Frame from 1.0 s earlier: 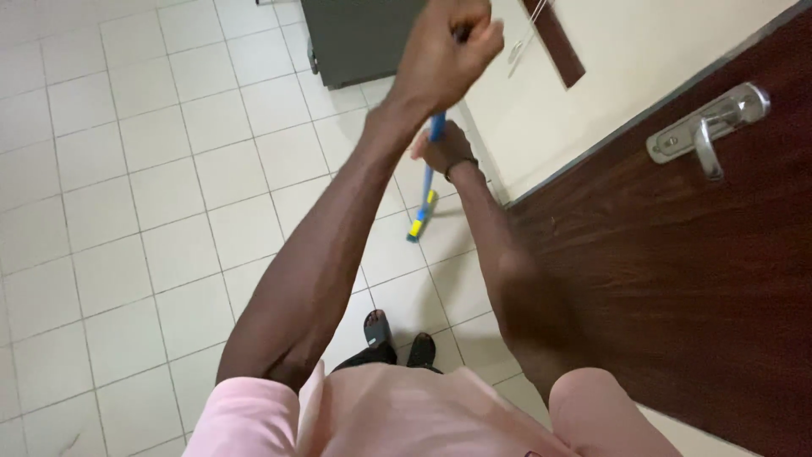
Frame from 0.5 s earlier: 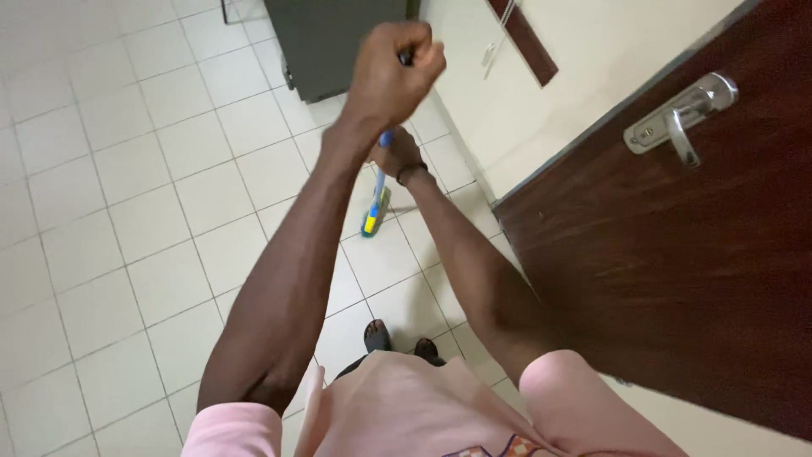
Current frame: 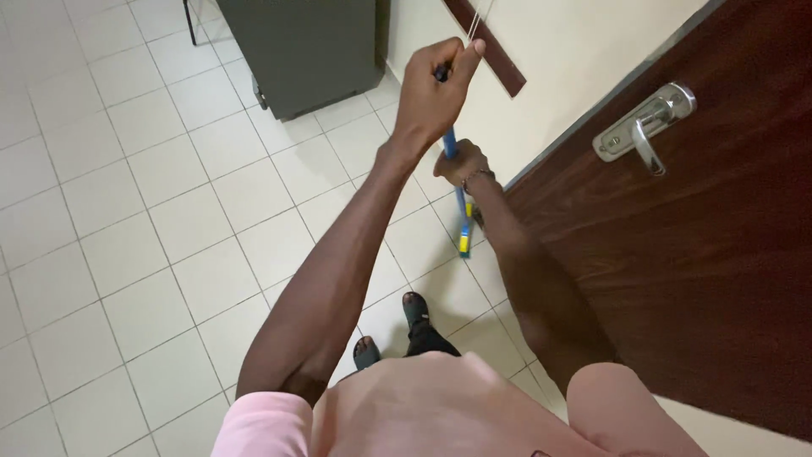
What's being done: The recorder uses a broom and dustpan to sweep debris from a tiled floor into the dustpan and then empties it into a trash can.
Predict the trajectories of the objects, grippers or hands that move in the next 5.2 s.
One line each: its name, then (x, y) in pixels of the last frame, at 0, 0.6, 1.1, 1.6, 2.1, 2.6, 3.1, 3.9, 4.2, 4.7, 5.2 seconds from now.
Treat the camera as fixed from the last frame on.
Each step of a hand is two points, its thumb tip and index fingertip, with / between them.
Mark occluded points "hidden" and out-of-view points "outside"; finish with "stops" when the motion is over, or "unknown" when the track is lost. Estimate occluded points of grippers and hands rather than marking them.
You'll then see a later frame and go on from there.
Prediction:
blue and yellow broom: (461, 201) (489, 125) (491, 106) (502, 113) (477, 102) (483, 141) (483, 133) (461, 134) (409, 115) (460, 134) (401, 102)
left hand: (481, 49)/(450, 87) outside outside outside outside (501, 35)/(486, 49) (491, 20)/(472, 36) (474, 26)/(455, 36) outside/(434, 6) outside/(438, 2) outside
right hand: (435, 171)/(438, 175) (459, 105)/(461, 112) (461, 84)/(463, 97) (465, 88)/(467, 102) (440, 82)/(443, 90) (451, 119)/(454, 130) (442, 117)/(448, 128) (421, 118)/(425, 119) (382, 94)/(384, 97) (414, 107)/(420, 104) (378, 69)/(386, 67)

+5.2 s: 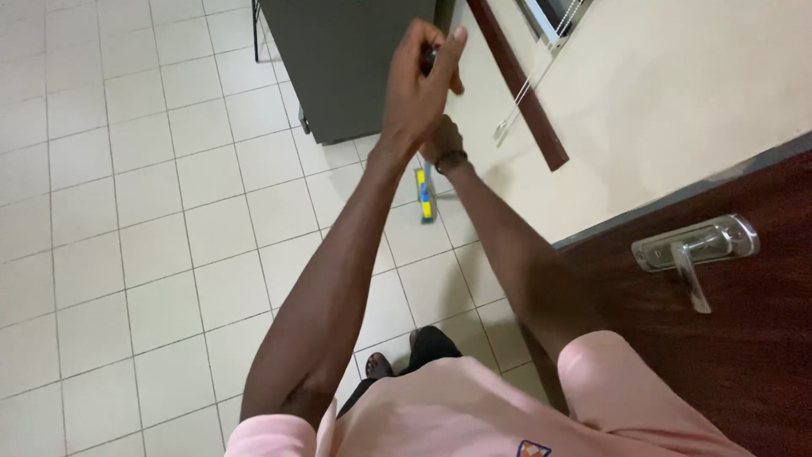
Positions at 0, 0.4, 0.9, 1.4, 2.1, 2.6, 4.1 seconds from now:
blue and yellow broom: (424, 180) (481, 164) (502, 102) (486, 102) (488, 137) (468, 89) (416, 71)
left hand: (456, 39)/(445, 58) (487, 18)/(468, 54) outside outside (469, 11)/(464, 37) outside outside
right hand: (411, 131)/(421, 129) (448, 138)/(458, 141) (465, 85)/(472, 95) (436, 69)/(443, 82) (450, 125)/(455, 134) (436, 92)/(440, 98) (371, 84)/(382, 87)

